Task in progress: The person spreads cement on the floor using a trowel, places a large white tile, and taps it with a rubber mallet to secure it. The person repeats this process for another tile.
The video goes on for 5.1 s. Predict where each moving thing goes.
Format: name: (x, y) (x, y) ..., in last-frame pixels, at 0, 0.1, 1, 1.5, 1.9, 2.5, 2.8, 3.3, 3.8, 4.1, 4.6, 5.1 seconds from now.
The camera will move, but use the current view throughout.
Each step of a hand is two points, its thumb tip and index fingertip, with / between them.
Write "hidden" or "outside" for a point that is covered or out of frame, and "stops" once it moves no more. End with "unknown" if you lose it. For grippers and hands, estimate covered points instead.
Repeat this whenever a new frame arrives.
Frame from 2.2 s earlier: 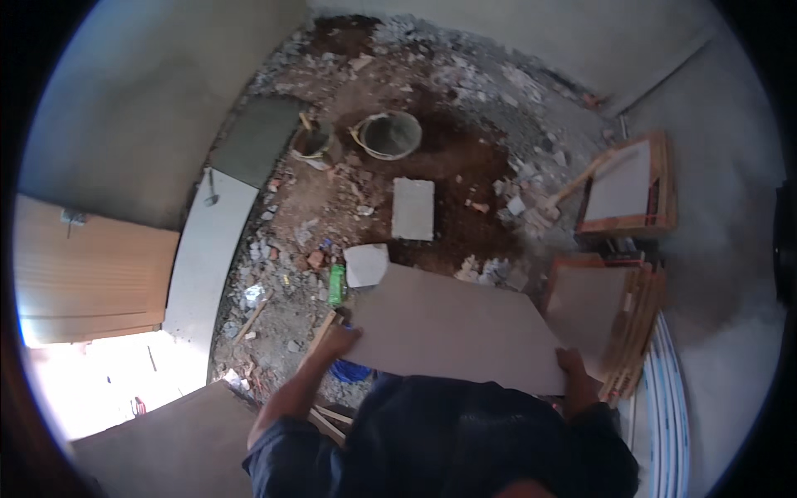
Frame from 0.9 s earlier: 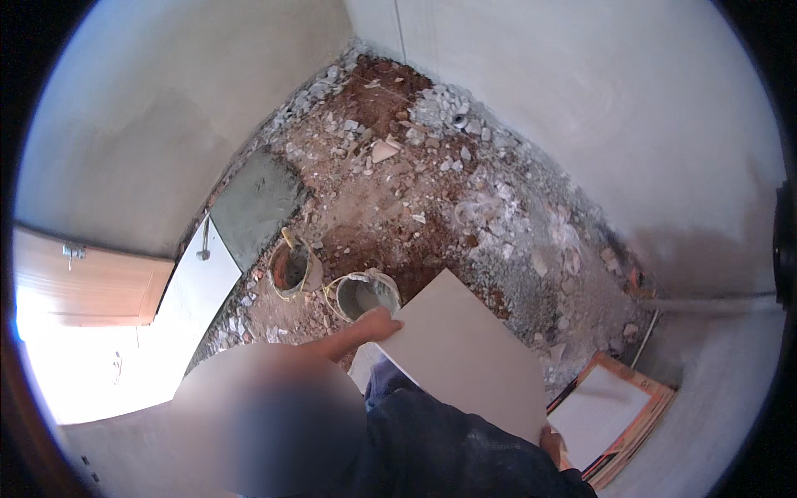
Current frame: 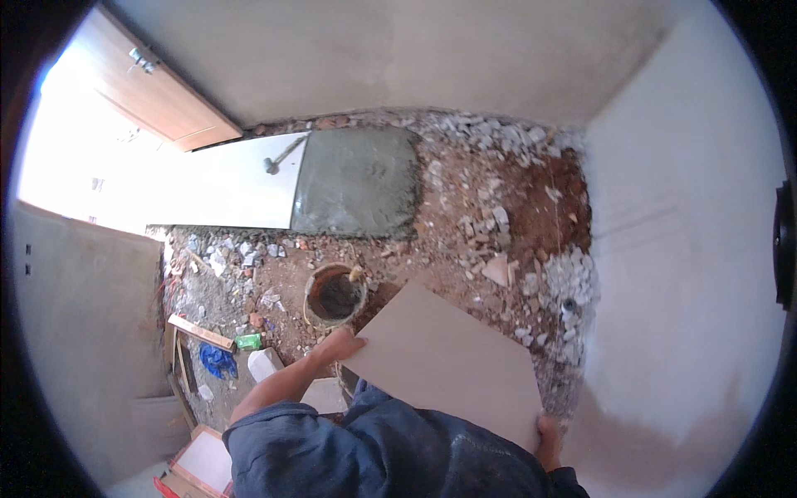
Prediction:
large glossy white tile: (446, 361) (445, 340) (405, 152) (423, 161) (381, 160) (358, 181) stops
left hand: (365, 343)/(350, 347) (351, 331)/(338, 339) (388, 277)/(410, 288) (417, 267)/(438, 275) (385, 243)/(400, 244) (376, 248)/(384, 245) (371, 249)/(380, 246) (373, 251)/(382, 246) (372, 251)/(382, 251) (371, 247)/(381, 246) (337, 218)/(327, 226) (347, 179)/(332, 185)
right hand: (537, 410)/(547, 415) (550, 372)/(561, 378) (451, 70)/(464, 76) (454, 81)/(469, 87) (407, 87)/(419, 93) (380, 115)/(385, 121) (377, 118)/(381, 124) (377, 117)/(381, 125) (375, 124)/(382, 127) (376, 130)/(383, 129) (346, 120)/(344, 116) (336, 164)/(327, 154)

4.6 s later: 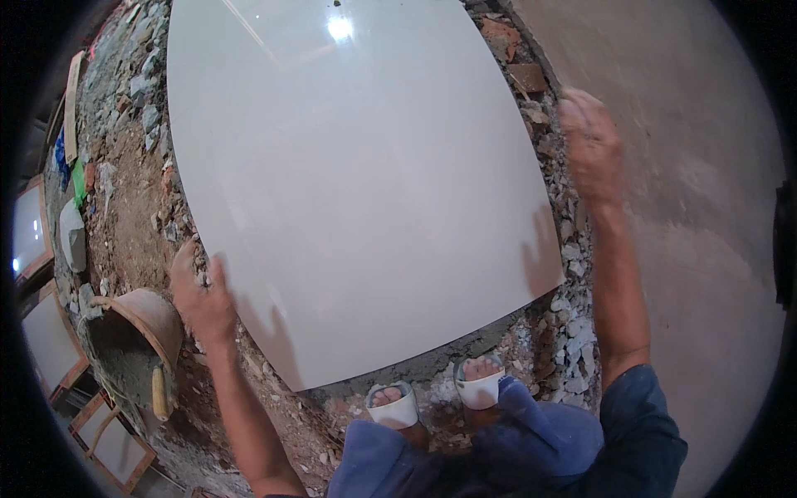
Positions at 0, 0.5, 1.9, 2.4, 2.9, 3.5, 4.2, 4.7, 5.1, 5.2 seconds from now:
rubber mallet with wooden handle: outside outside hidden (419, 314) (389, 321) (434, 316) (465, 305) (575, 292) stops
left hand: (221, 259)/(192, 246) (365, 183)/(326, 148) (382, 157)/(343, 126) (379, 336)/(342, 306) (373, 340)/(326, 320) (369, 343)/(320, 319) unknown
right hand: (560, 113)/(568, 97) (395, 124)/(415, 79) (431, 38)/(439, 50) (488, 313)/(488, 308) (459, 310)/(465, 304) (474, 327)/(484, 313) (483, 327)/(493, 316) (557, 317)/(563, 316) stops

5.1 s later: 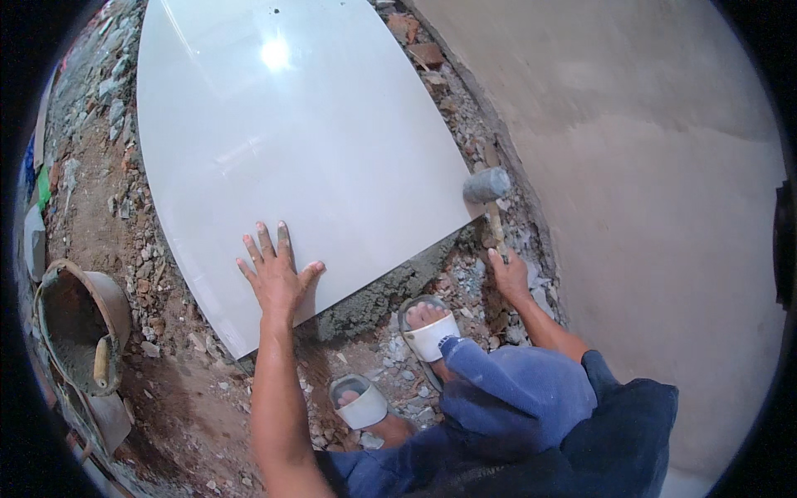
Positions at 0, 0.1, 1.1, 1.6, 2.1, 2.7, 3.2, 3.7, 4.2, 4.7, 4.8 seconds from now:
rubber mallet with wooden handle: (491, 207) (492, 207) (400, 199) (438, 196) (397, 211) (427, 198) (440, 190) (457, 211) (419, 235) (387, 209) (357, 207)
left hand: (322, 270)/(279, 227) (322, 270)/(279, 227) (330, 262)/(287, 219) (331, 256)/(288, 214) (340, 255)/(307, 208) (384, 236)/(362, 183) (384, 238)/(360, 185) (392, 236)/(367, 184) (314, 295)/(263, 254) unknown
right hand: (491, 253)/(497, 255) (493, 252)/(501, 251) (427, 248)/(435, 243) (432, 248)/(438, 242) (437, 268)/(443, 257) (448, 251)/(457, 245) (459, 242)/(467, 241) (460, 248)/(467, 244) (442, 269)/(445, 258) (405, 249)/(410, 238) (401, 242)/(407, 233)

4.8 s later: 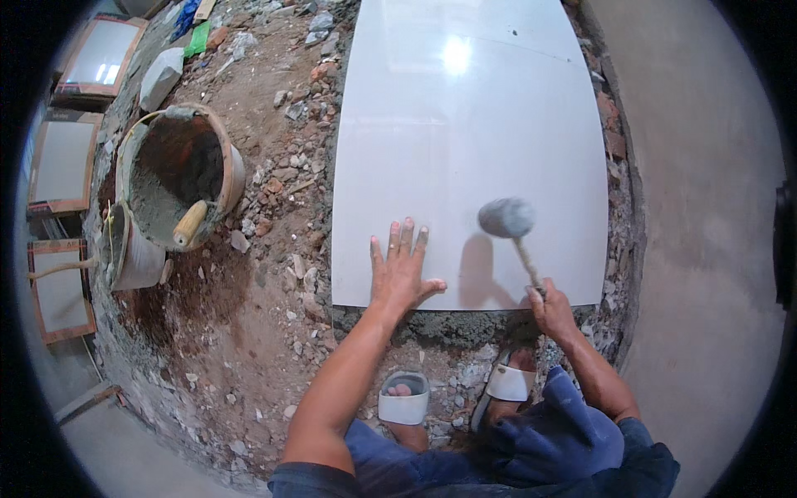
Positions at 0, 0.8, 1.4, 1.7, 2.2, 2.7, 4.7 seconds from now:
rubber mallet with wooden handle: (517, 243) (509, 256) (521, 227) (491, 196) (527, 243) (547, 228) (537, 247)
left hand: (443, 287)/(422, 228) (445, 284)/(403, 222) (439, 283)/(395, 216) (439, 285)/(393, 214) (461, 273)/(430, 203) (473, 290)/(468, 231) (491, 316)/(499, 271)
right hand: (536, 291)/(542, 287) (522, 309)/(529, 306) (535, 287)/(540, 277) (514, 253)/(524, 252) (542, 284)/(549, 278) (556, 292)/(560, 293) (546, 315)/(553, 309)

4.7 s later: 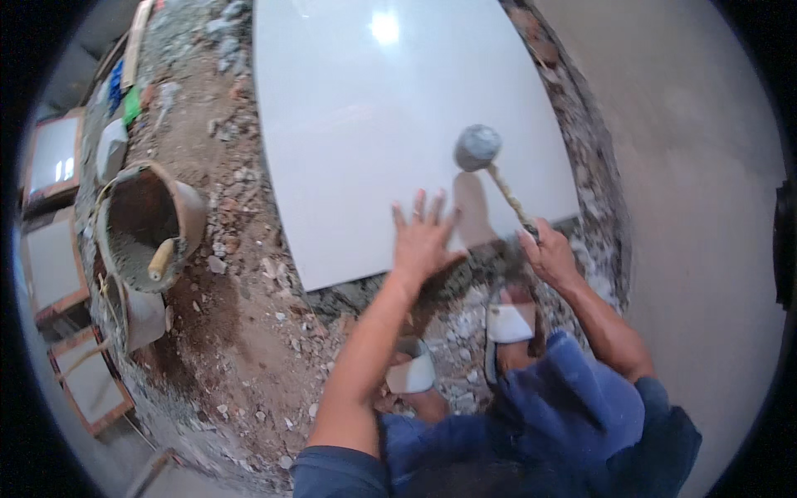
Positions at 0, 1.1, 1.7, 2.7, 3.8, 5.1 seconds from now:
rubber mallet with wooden handle: (493, 173) (437, 310) (251, 331) stops
trowel with wooden handle: (164, 251) (164, 251) (164, 251) (381, 289) (590, 267) (511, 295)
left hand: (464, 255)/(458, 208) (310, 326)/(308, 324) (307, 367)/(297, 377) (303, 369)/(291, 381) (296, 379)/(290, 388) (297, 293)/(296, 309)
right hand: (520, 238)/(527, 230) (501, 315)/(496, 293) (213, 323)/(201, 288) (430, 313)/(440, 291) (616, 299)/(622, 284) (533, 322)/(532, 312)

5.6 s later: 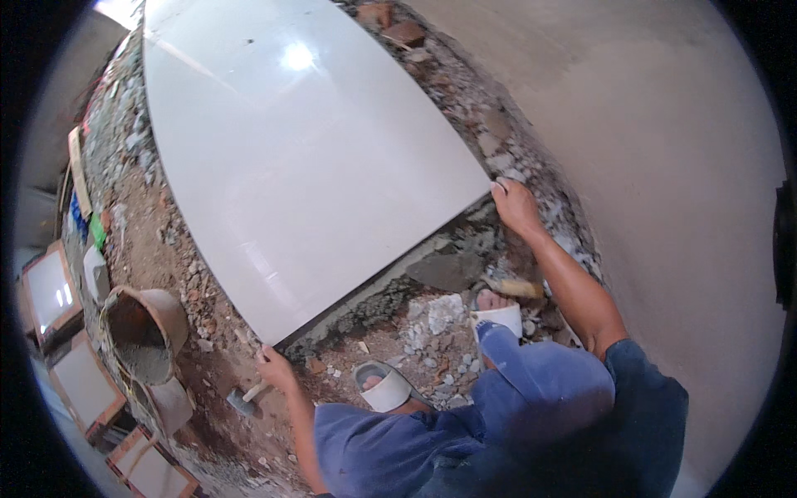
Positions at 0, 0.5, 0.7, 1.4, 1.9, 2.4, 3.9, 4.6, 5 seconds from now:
large glossy white tile: (311, 168) (311, 165) (311, 164) (320, 175) (326, 195) (289, 189) outside (547, 44) (547, 44)
left hand: (264, 343)/(263, 348) (265, 332)/(267, 339) (253, 324)/(265, 332) (230, 334)/(251, 345) (220, 404)/(238, 404) outside/(149, 480) unknown
right hand: (496, 186)/(500, 186) (491, 170)/(499, 177) (485, 166)/(498, 182) (440, 98)/(447, 112) (451, 101)/(459, 119) (450, 96)/(448, 113) (629, 104)/(611, 87) (618, 180)/(610, 178) (509, 292)/(510, 280)

